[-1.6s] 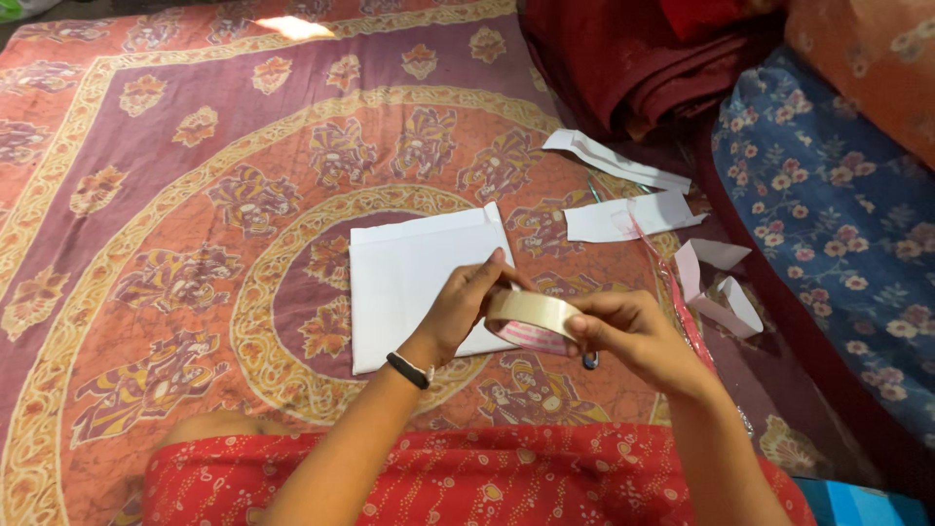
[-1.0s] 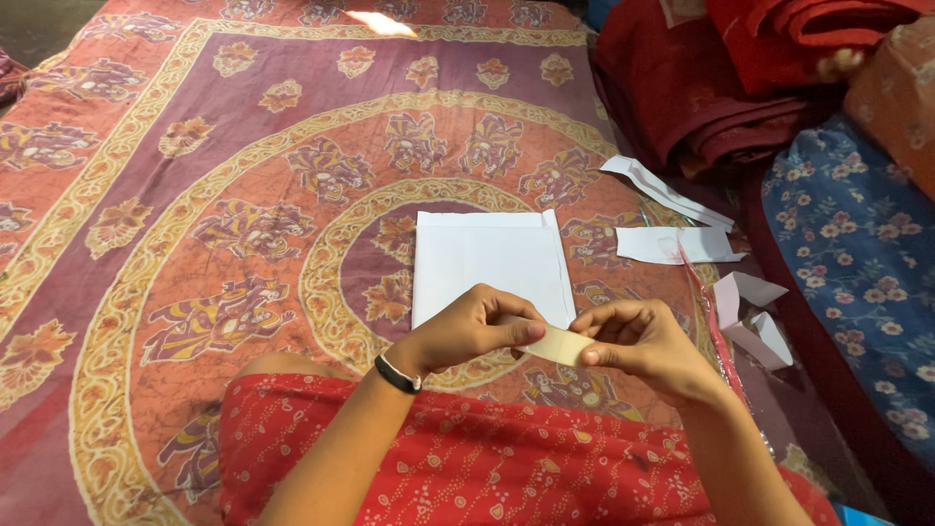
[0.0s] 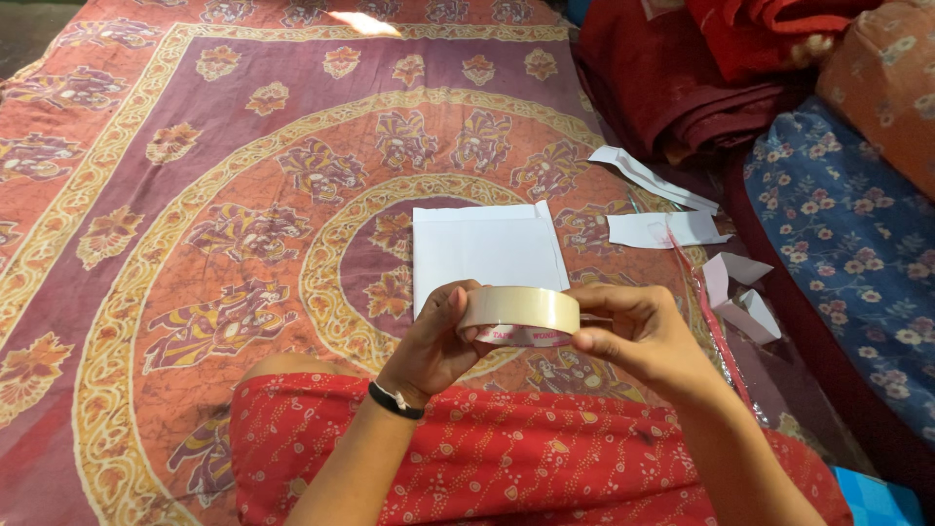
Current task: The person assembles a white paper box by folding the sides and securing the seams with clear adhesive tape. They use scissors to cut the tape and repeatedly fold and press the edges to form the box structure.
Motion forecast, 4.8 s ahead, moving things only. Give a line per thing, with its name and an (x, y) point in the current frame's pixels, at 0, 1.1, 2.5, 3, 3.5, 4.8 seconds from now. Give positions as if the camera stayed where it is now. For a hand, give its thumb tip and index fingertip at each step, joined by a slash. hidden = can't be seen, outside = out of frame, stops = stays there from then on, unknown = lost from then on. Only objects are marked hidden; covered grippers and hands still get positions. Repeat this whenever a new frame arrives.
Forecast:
roll of clear adhesive tape: (519, 316) (553, 325) (573, 338) (566, 330) (559, 334) (547, 326)
left hand: (449, 291)/(471, 322) (565, 338)/(535, 346) (554, 350)/(537, 356) (559, 333)/(556, 337) (550, 321)/(533, 336) (513, 296)/(514, 317)
right hand: (578, 339)/(562, 308) (558, 358)/(564, 321) (613, 337)/(604, 343) (609, 340)/(599, 353) (608, 344)/(584, 347) (608, 331)/(594, 325)

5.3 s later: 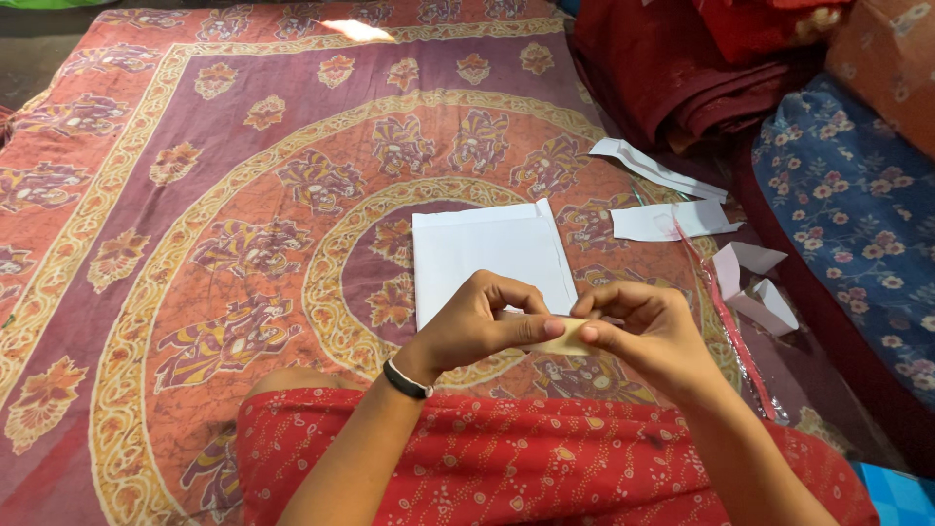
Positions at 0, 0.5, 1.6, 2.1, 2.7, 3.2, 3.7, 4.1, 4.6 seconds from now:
roll of clear adhesive tape: (558, 335) (556, 332) (566, 359) (571, 346) (561, 337) (554, 334) (546, 337) (541, 332) (545, 317)
left hand: (552, 327)/(538, 342) (503, 322)/(503, 347) (526, 327)/(527, 364) (508, 315)/(531, 348) (517, 306)/(526, 340) (516, 305)/(531, 332) (511, 302)/(524, 330) (511, 295)/(524, 325) (576, 301)/(546, 306)
right hand: (584, 330)/(577, 321) (617, 329)/(600, 299) (620, 370)/(588, 334) (641, 349)/(619, 372) (616, 341)/(580, 345) (607, 341)/(583, 358) (602, 340)/(562, 355) (603, 343)/(562, 343) (575, 331)/(553, 333)

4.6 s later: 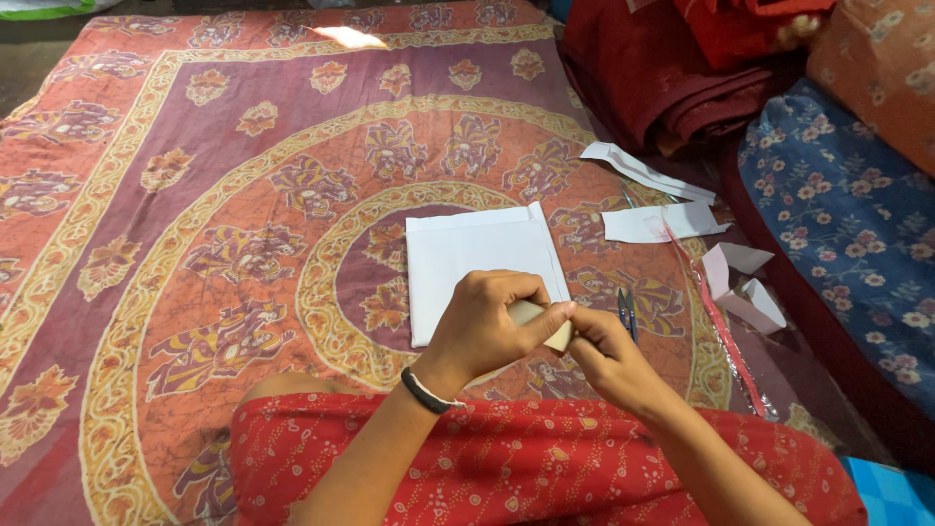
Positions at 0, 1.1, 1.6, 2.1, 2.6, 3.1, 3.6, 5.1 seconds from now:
roll of clear adhesive tape: (541, 324) (535, 325) (535, 325) (520, 288) (546, 276) (568, 290) (528, 301) (558, 342)
left hand: (571, 309)/(542, 314) (557, 310)/(539, 318) (558, 311)/(540, 316) (539, 273)/(510, 294) (592, 322)/(576, 284) (583, 329)/(572, 313) (503, 317)/(505, 329) (586, 278)/(592, 279)
right hand: (570, 338)/(549, 340) (567, 351)/(544, 341) (569, 351)/(545, 340) (581, 310)/(578, 276) (594, 286)/(600, 268) (621, 220)/(629, 228) (604, 224)/(612, 219) (652, 246)/(637, 248)

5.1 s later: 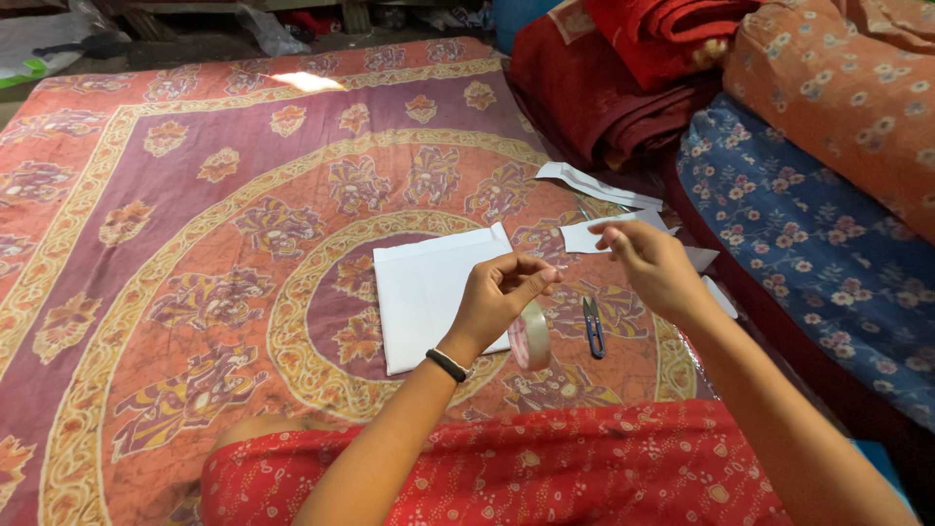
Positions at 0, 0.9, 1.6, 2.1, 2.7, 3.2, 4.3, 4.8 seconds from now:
roll of clear adhesive tape: (529, 338) (518, 331) (518, 350) (517, 353) (527, 351) (516, 343) (614, 300) (611, 307)
small blue-handled scissors: (593, 327) (594, 290) (625, 327) (607, 321) (585, 315) (575, 308) hidden (600, 332)
small piece of clear tape: hidden hidden hidden hidden hidden hidden (530, 247) (492, 264)
left hand: (548, 274)/(554, 275) (530, 267)/(538, 271) (525, 271)/(529, 273) (530, 273)/(535, 277) (542, 270)/(547, 274) (532, 266)/(539, 272) (539, 246)/(548, 252) (487, 257)/(513, 266)
right hand: (607, 241)/(595, 244) (602, 287)/(589, 310) (607, 290)/(585, 312) (572, 308)/(574, 325) (552, 308)/(574, 326) (545, 299)/(570, 316) (607, 326)/(622, 303) (587, 340)/(604, 298)

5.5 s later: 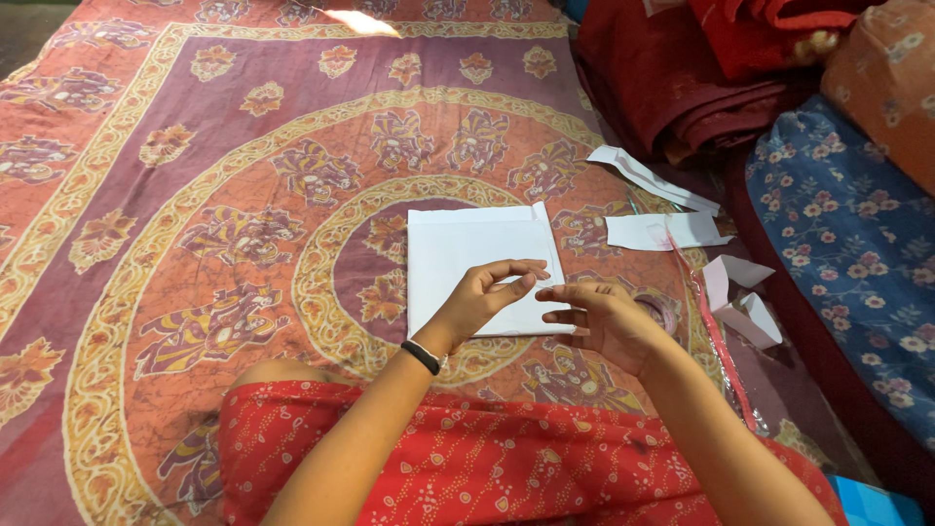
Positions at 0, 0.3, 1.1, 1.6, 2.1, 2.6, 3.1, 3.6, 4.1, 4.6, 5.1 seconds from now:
white folded paper box: (482, 264) (482, 264) (482, 264) (482, 264) (482, 264) (482, 264) (482, 264) (482, 264) (488, 273) (486, 278) (516, 259)
small piece of clear tape: (536, 279) (540, 303) (537, 332) (533, 326) (540, 320) (553, 332) (558, 332) (556, 321) (591, 252) (596, 253) hidden
left hand: (533, 278)/(545, 278) (536, 304)/(536, 285) (533, 328)/(527, 310) (532, 324)/(525, 309) (531, 327)/(529, 322) (544, 342)/(543, 331) (544, 348)/(547, 335) (545, 345)/(554, 339) (441, 268)/(403, 238) (439, 235)/(424, 244) (456, 247)/(450, 228)
right hand: (562, 288)/(545, 294) (569, 278)/(548, 304) (552, 351)/(543, 325) (549, 340)/(542, 320) (564, 320)/(555, 309) (584, 309)/(568, 309) (575, 313)/(566, 304) (572, 305)/(572, 295) (591, 254)/(592, 255) (597, 254)/(600, 252) (607, 246)/(608, 241)

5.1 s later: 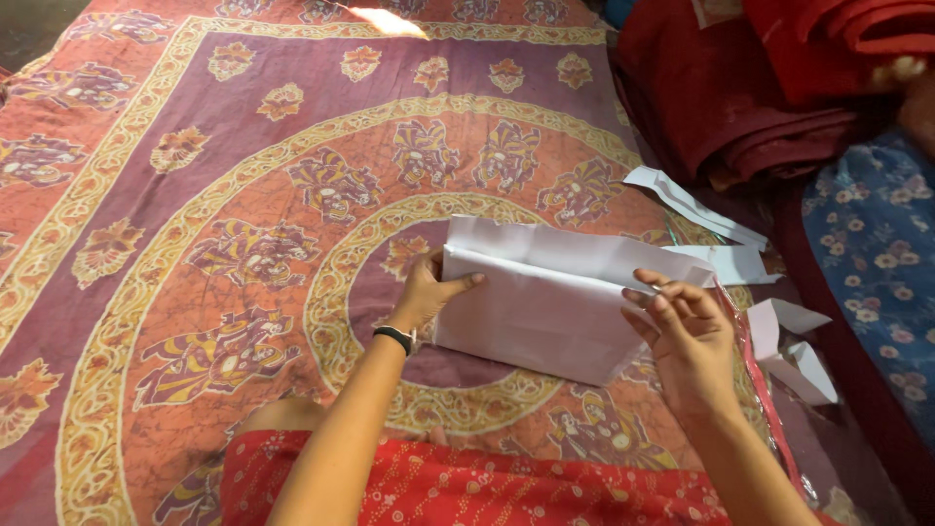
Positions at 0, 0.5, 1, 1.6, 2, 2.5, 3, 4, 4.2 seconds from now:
white folded paper box: (552, 302) (556, 311) (552, 316) (553, 320) (551, 329) (559, 342) (551, 326) (531, 338) (525, 329)
small piece of clear tape: hidden hidden hidden hidden hidden hidden hidden (615, 187) (582, 258)
left hand: (482, 278)/(476, 255) (477, 284)/(470, 261) (471, 279)/(466, 255) (474, 283)/(466, 262) (476, 309)/(485, 255) (511, 322)/(532, 273) (508, 301)/(520, 261) (534, 260)/(531, 254) (527, 242)/(536, 236)
right hand: (663, 300)/(665, 294) (704, 315)/(767, 279) (669, 305)/(728, 274) (676, 291)/(725, 262) (677, 301)/(739, 246) (659, 328)/(735, 232) (619, 355)/(681, 301) (590, 269)/(623, 184) (575, 276)/(580, 256)

